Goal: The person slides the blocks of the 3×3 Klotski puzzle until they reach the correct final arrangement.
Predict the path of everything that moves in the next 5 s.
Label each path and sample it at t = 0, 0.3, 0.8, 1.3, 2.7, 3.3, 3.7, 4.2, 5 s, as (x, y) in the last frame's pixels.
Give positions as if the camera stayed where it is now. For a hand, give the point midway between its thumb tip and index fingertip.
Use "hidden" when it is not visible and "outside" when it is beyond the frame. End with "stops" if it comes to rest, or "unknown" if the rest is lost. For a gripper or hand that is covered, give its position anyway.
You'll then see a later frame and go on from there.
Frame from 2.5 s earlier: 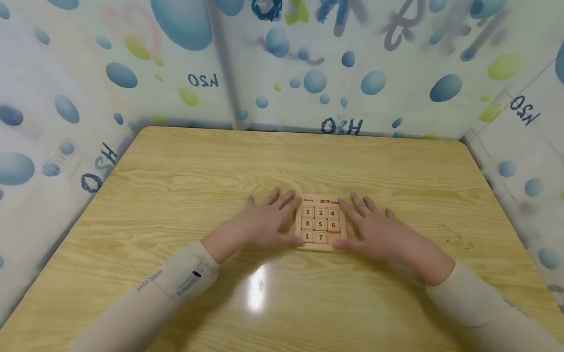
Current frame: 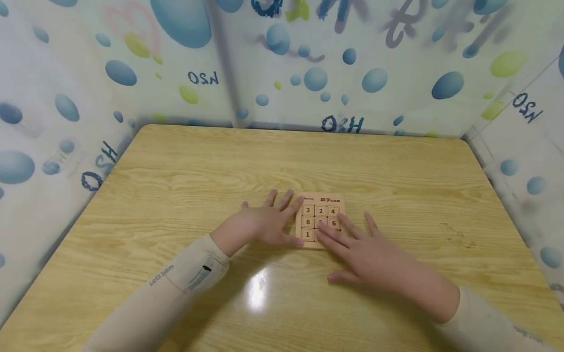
wooden number 5 tile: (321, 222) (321, 222) (321, 222) (321, 222) (320, 234) (320, 235) (320, 235) hidden hidden
wooden number 7 tile: (321, 236) (322, 235) (335, 236) (335, 236) hidden hidden hidden hidden hidden
wooden number 8 tile: (308, 222) (308, 222) (308, 222) (308, 222) (308, 222) (310, 222) (321, 223) stops
right hand: (315, 255) (319, 258) (334, 258) (334, 257) (318, 259) (308, 246) (318, 246) (306, 260) unknown

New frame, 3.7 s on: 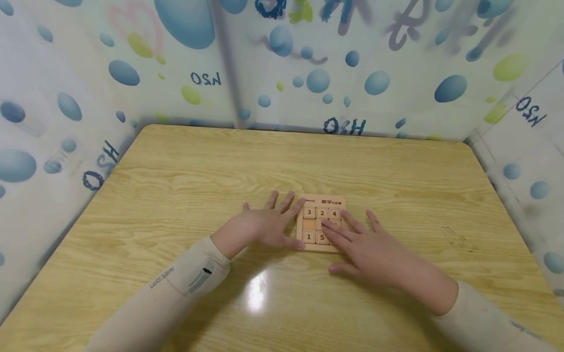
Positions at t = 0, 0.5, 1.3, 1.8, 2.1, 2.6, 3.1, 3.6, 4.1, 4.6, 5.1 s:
wooden number 1 tile: (308, 237) (309, 236) (309, 228) stops
wooden number 2 tile: (322, 213) (322, 213) (322, 213) (322, 213) (322, 213) (322, 213) (322, 213) (322, 213) (322, 216) (322, 225) (322, 225)
wooden number 5 tile: (322, 238) hidden hidden (322, 238) (317, 237) (309, 237) stops
wooden number 8 tile: (323, 225) (322, 225) (322, 225) (322, 225) (322, 225) (323, 225) (322, 231) (322, 238) stops
right hand: (319, 248) (307, 263) unknown

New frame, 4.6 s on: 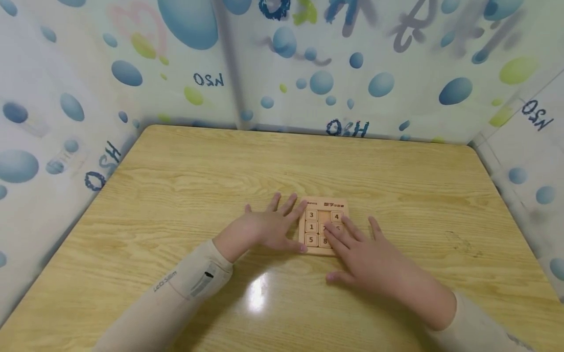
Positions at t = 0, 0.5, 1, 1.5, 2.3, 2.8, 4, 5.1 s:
wooden number 1 tile: (311, 227) (311, 227) (311, 227) (311, 227) (312, 227) (312, 215) stops
wooden number 2 tile: (324, 228) (324, 228) (324, 228) (325, 228) (325, 228) hidden (312, 227) (312, 226)
wooden number 3 tile: (311, 215) (316, 215) (320, 215) (325, 216) stops

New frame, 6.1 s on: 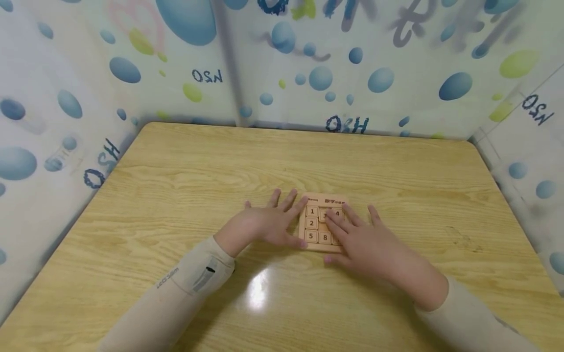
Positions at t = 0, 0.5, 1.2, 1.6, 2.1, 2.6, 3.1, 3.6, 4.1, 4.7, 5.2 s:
wooden number 3 tile: (324, 216) hidden hidden (325, 223) (325, 223) (325, 223) (325, 223) (325, 223) (335, 223) hidden hidden
wooden number 4 tile: (337, 213) (337, 213) (337, 213) (336, 213) (331, 212) (325, 211) stops
wooden number 6 tile: hidden hidden hidden hidden hidden (337, 224) (339, 221) (337, 210) stops

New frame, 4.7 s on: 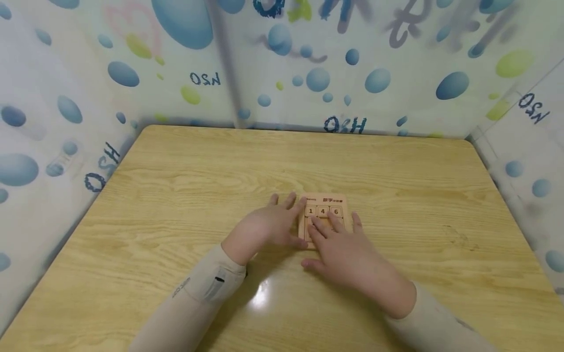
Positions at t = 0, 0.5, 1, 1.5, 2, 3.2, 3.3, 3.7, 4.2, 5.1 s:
wooden number 4 tile: (323, 211) (323, 211) (323, 211) (322, 210) hidden (312, 210) stops
wooden number 6 tile: (336, 211) (336, 211) (336, 211) (336, 211) (336, 211) (336, 211) (336, 211) (325, 211) stops
right hand: (301, 243) (305, 233) (298, 239) (313, 227) unknown

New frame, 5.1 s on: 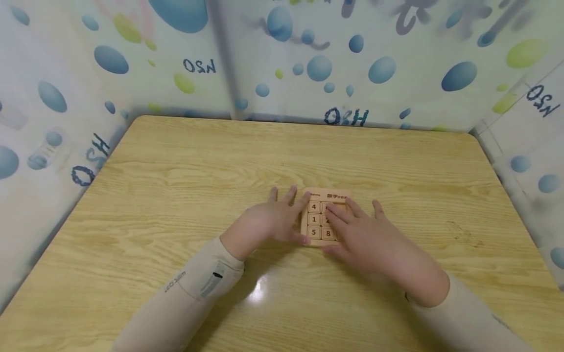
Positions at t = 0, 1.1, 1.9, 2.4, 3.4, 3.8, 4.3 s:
wooden number 1 tile: (314, 219) (314, 219) (316, 208) stops
wooden number 4 tile: (314, 206) (328, 208) stops
wooden number 6 tile: (329, 208) (341, 209) stops
right hand: (319, 230) (316, 226) (308, 225) (318, 240) (308, 229) (306, 231) (314, 230)

